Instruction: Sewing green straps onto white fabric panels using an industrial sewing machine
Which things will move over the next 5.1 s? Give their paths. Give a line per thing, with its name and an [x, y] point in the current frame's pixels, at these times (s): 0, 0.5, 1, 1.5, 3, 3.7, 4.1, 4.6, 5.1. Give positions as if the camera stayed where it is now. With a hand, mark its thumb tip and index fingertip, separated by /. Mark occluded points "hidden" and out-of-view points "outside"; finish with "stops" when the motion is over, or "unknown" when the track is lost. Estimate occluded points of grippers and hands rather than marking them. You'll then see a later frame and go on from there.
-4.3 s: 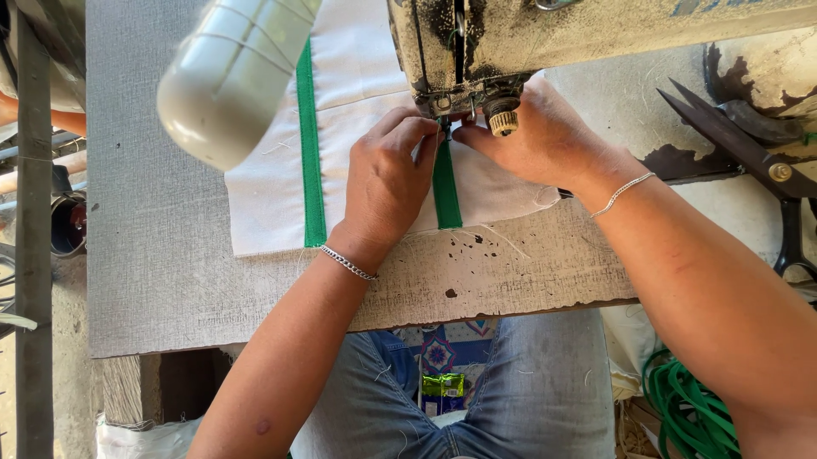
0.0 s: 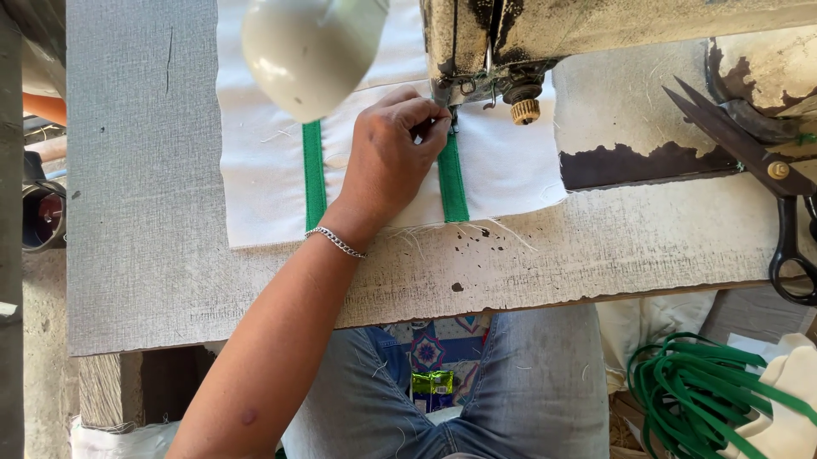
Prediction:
white fabric panel with green strap: [387, 61] [387, 61] [387, 61] [387, 61] [372, 82] [376, 230] [384, 227] [379, 262] [390, 253]
left hand: [443, 120]/[449, 117] [440, 113]/[447, 110] [449, 118]/[453, 107] [458, 143]/[451, 122] [443, 165]/[424, 112] [432, 273]/[420, 199] [443, 276]/[443, 199] [442, 275]/[435, 194] [450, 263]/[446, 183]

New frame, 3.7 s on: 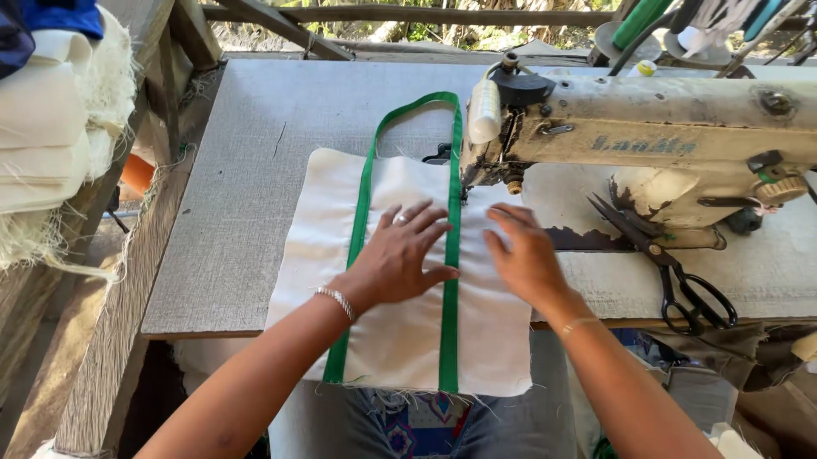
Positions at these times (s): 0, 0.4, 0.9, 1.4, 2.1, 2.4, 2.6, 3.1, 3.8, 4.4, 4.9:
white fabric panel with green strap: [406, 261] [408, 264] [406, 283] [411, 283] [415, 275] [415, 272] [414, 268] [415, 261] [423, 257] [422, 252] [429, 259]
left hand: [455, 276]/[452, 228] [459, 283]/[460, 237] [462, 276]/[460, 227] [465, 272]/[464, 225] [465, 262]/[462, 218] [465, 260]/[463, 220] [463, 263]/[462, 232] [475, 308]/[474, 274] [475, 308]/[478, 272] [472, 302]/[477, 271] [488, 187]/[484, 191]
right hand: [485, 232]/[486, 215] [468, 241]/[469, 213] [468, 258]/[469, 230] [473, 219]/[466, 213] [469, 218]/[466, 201] [471, 217]/[467, 198] [472, 218]/[469, 196] [579, 224]/[576, 206] [548, 206]/[551, 191] [541, 193]/[538, 193] [530, 205]/[530, 206]

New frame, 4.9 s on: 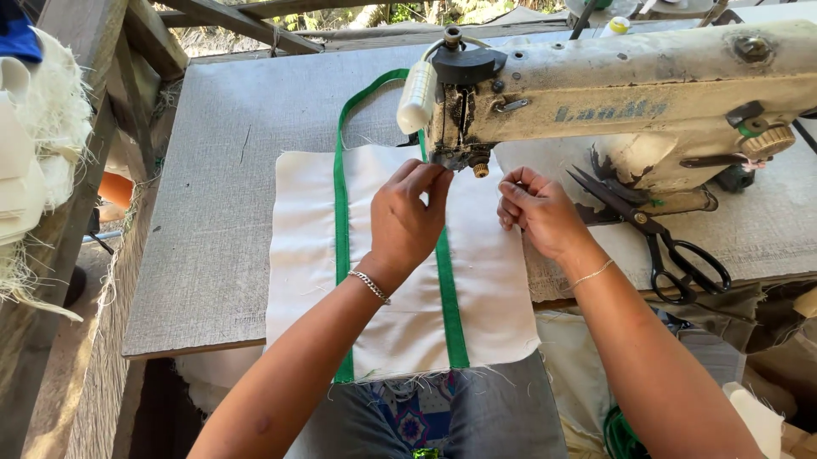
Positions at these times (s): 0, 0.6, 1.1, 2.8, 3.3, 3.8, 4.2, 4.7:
left hand: [449, 174]/[446, 178] [461, 313]/[439, 322] [479, 393]/[467, 401] unknown
right hand: [503, 186]/[504, 187] [512, 226]/[513, 232] [502, 239]/[493, 213] unknown

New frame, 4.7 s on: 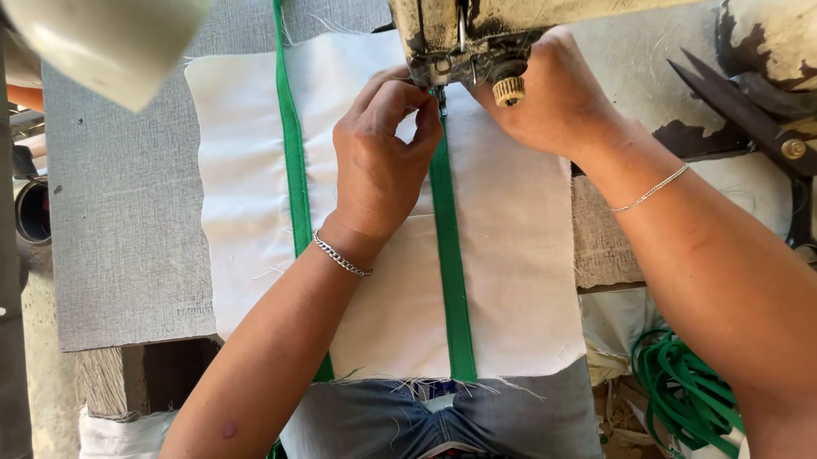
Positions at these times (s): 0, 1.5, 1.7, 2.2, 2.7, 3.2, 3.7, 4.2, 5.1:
left hand: [421, 108]/[422, 110] [421, 104]/[425, 110] [422, 106]/[427, 112] [425, 100]/[426, 109] [428, 100]/[430, 105] [428, 97]/[434, 90] [465, 133]/[450, 136] [442, 122]/[444, 124] [430, 106]/[432, 108]
right hand: [464, 75]/[476, 72] [440, 97]/[454, 100] [451, 127]/[463, 136] [459, 114]/[471, 114] [458, 120]/[471, 121] [450, 100]/[472, 113] [460, 134]/[463, 136] [459, 116]/[459, 120] [465, 91]/[485, 72]

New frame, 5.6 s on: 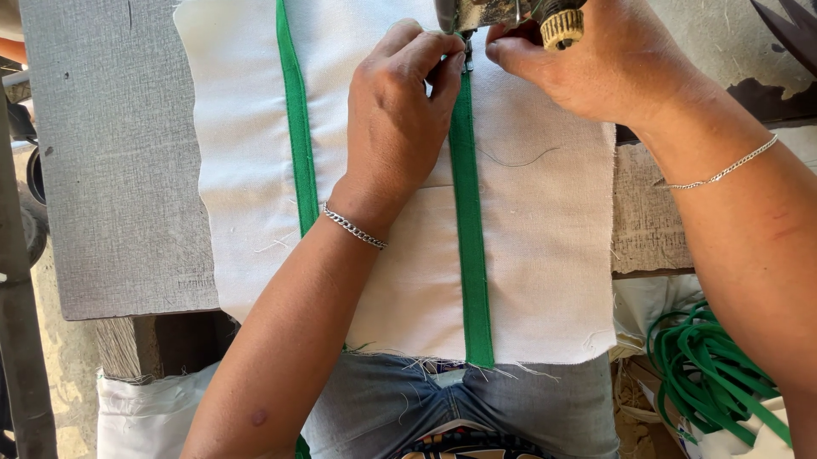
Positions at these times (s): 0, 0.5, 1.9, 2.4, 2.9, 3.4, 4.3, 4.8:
white fabric panel with green strap: [393, 163] [393, 163] [370, 182] [377, 167] [374, 155] [376, 124] outside outside
left hand: [456, 55]/[461, 51] [456, 54]/[466, 42] [440, 223]/[445, 150] [446, 208]/[458, 156] [436, 262]/[460, 207] [444, 274]/[472, 224] [421, 154]/[457, 119] [414, 52]/[440, 13]
right hand: [497, 37]/[515, 19] [478, 48]/[487, 40] outside [667, 170]/[699, 118] [454, 302]/[440, 249] [469, 291]/[470, 243] [450, 171]/[463, 129] [562, 165]/[593, 106]

